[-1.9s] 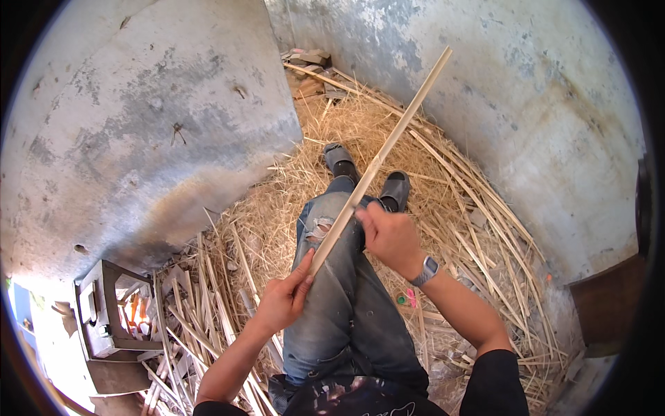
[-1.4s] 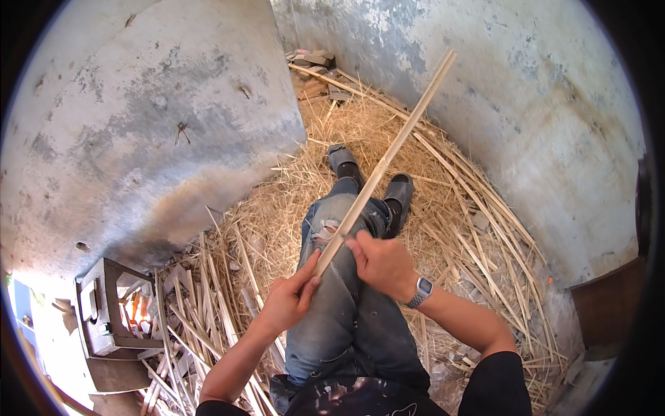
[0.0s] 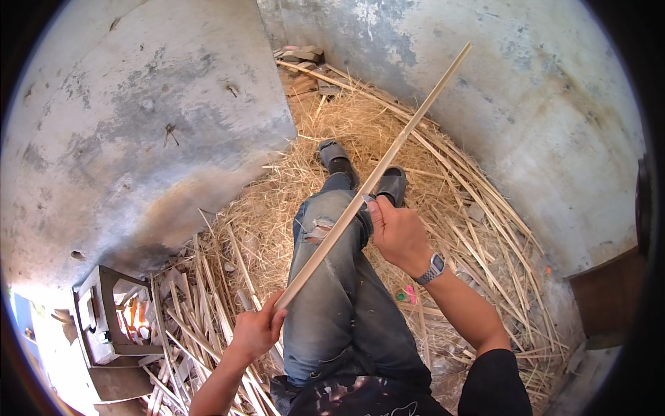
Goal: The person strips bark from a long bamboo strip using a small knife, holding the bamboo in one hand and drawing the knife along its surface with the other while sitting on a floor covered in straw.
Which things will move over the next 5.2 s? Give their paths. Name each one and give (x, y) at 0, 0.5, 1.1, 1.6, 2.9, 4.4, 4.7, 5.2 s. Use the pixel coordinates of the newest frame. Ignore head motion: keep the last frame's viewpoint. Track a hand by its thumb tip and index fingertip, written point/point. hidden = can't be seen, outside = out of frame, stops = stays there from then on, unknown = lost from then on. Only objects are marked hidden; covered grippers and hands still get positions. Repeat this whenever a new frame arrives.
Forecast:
long bamboo strip: (375, 177) (374, 171) (373, 167) (373, 166) (371, 155) (370, 156) (368, 154) (375, 170)
small knife with pink handle: (369, 201) (372, 194) (370, 189) (375, 175) (362, 186) (357, 198) (342, 231) (379, 202)
left hand: (285, 314)/(279, 291) (289, 308)/(283, 289) (294, 299)/(286, 287) (297, 295)/(286, 291) (300, 293)/(289, 294) (304, 287)/(291, 290) (308, 283)/(293, 288) (302, 303)/(287, 296)
right hand: (373, 202)/(380, 211) (371, 202)/(379, 213) (363, 204)/(374, 215) (378, 180)/(384, 192) (358, 199)/(368, 210) (359, 206)/(368, 216) (353, 221)/(368, 232) (353, 209)/(357, 204)

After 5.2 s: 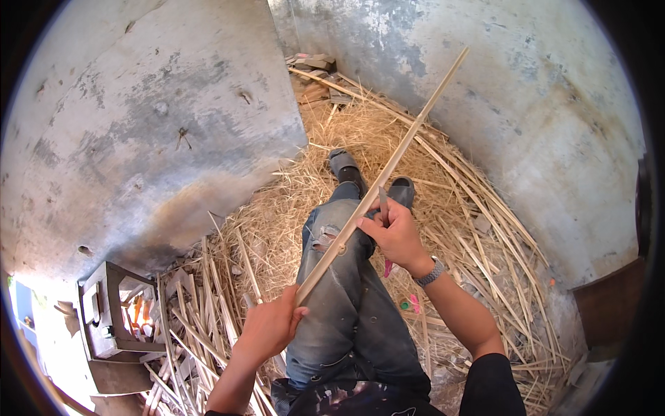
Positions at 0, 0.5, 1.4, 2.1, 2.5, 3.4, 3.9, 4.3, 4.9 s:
long bamboo strip: (381, 180) (378, 178) (380, 175) (378, 174) (380, 168) (381, 159) (377, 160) (377, 163) (382, 169)
small knife with pink handle: (384, 211) (384, 194) (375, 202) (363, 217) (363, 210) (364, 216) (356, 230) (334, 274) (344, 263)
left hand: (306, 307)/(292, 300) (288, 313)/(283, 322) (290, 304)/(284, 313) (295, 300)/(290, 310) (300, 295)/(294, 305) (324, 275)/(321, 291) (325, 275)/(328, 288) (309, 279)/(328, 284) (306, 276)/(319, 272)
right hand: (359, 217)/(363, 213) (387, 197)/(392, 208) (381, 200)/(389, 214) (364, 226)/(375, 234) (369, 209)/(379, 220) (361, 230)/(375, 241) (355, 243)/(370, 253) (342, 268)/(358, 275) (341, 271)/(359, 278)

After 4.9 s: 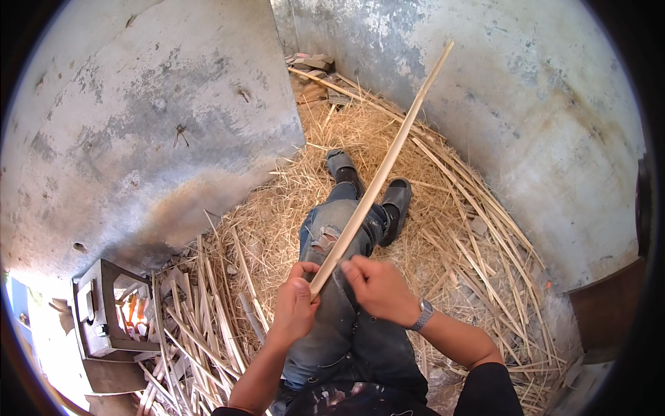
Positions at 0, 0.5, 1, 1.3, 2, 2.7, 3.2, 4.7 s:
long bamboo strip: (383, 171) (389, 184) (379, 199) (376, 197) (377, 192) (372, 183) (373, 182) (377, 173)
small knife with pink handle: (344, 263) (402, 203) (399, 176) (400, 170) (401, 154) (364, 206) (359, 216) (349, 238)
left hand: (306, 276)/(318, 272) (295, 320)/(293, 322) (260, 339)/(259, 359) (263, 336)/(257, 358) (269, 329)/(266, 354) (277, 329)/(274, 354) (280, 326)/(277, 352) (288, 317)/(286, 345)
right hand: (341, 271)/(359, 278) (377, 199)/(378, 206) (401, 177)/(403, 191) (404, 175)/(410, 191) (402, 161)/(410, 175) (377, 201)/(387, 211) (370, 211)/(381, 219) (360, 226)/(371, 235)

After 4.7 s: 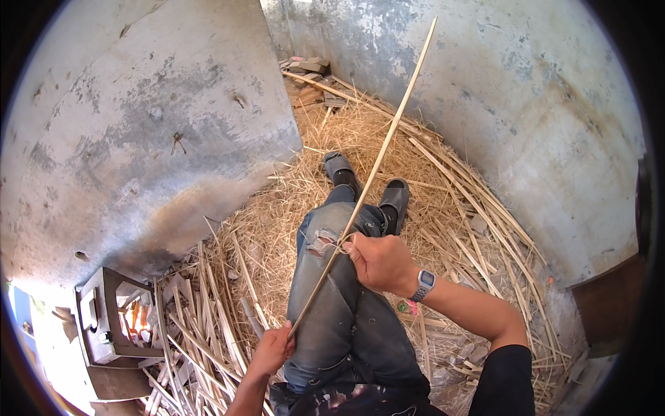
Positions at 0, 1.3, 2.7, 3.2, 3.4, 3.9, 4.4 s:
small knife with pink handle: (344, 241) (376, 180) (342, 263) (410, 151) (391, 182) (372, 189) (365, 194)
right hand: (354, 228)/(366, 237) (381, 185)/(389, 195) (352, 251)/(366, 252) (385, 155)/(403, 171) (375, 185)/(393, 196) (378, 190)/(391, 199) (365, 197)/(377, 200)

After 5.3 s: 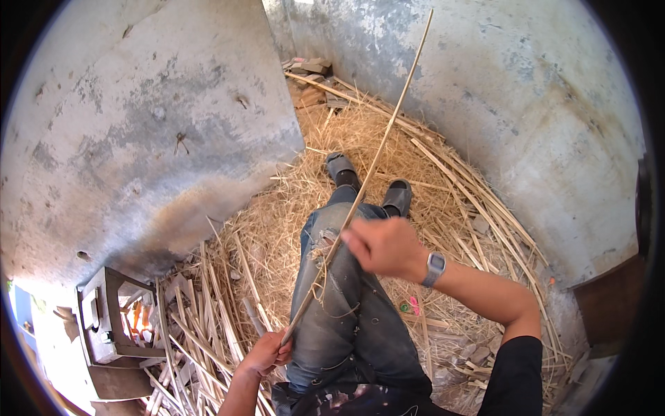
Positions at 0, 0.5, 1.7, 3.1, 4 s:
small knife with pink handle: (342, 234) (380, 176) (337, 259) (332, 270) (325, 313)
left hand: (285, 326)/(280, 352) (285, 326)/(281, 352) (299, 316)/(300, 345) (308, 301)/(313, 333) (310, 301)/(317, 331)
right hand: (342, 242)/(363, 240) (364, 177)/(385, 186) (339, 268)/(354, 270) (331, 279)/(349, 281) (332, 304)/(347, 303)

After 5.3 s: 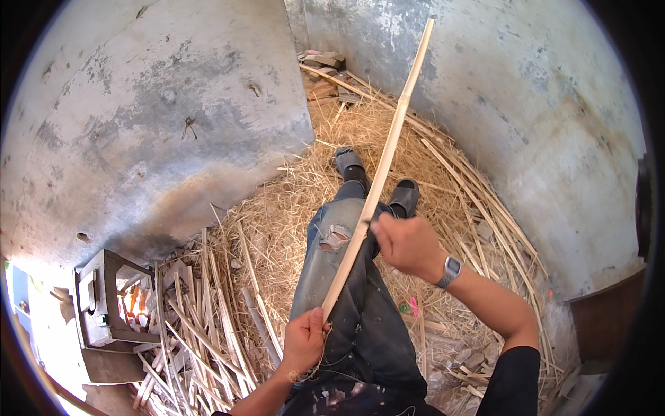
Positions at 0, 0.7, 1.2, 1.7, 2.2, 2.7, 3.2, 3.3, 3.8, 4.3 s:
long bamboo strip: (383, 167) (382, 172) (390, 171) (394, 174) (389, 171) (391, 175) (389, 172) (390, 172) (393, 178) (387, 181)
small knife with pink handle: (370, 223) (376, 208) (366, 241) (370, 235) (365, 252) (368, 245) (371, 249) (373, 246) (359, 252) (361, 239)
left hand: (320, 309)/(328, 331) (328, 313)/(328, 326) (325, 313)/(331, 324) (325, 310)/(334, 320) (320, 310)/(330, 320) (328, 313)/(333, 316) (330, 316)/(333, 315) (331, 314)/(334, 313) (315, 305)/(329, 317) (311, 301)/(325, 314)
right hand: (377, 226)/(389, 232) (383, 209)/(396, 219) (372, 241)/(384, 249) (373, 241)/(382, 248) (361, 268)/(372, 272) (373, 250)/(383, 255) (369, 258)/(380, 259) (377, 249)/(388, 253) (360, 255)/(374, 260) (364, 237)/(377, 245)

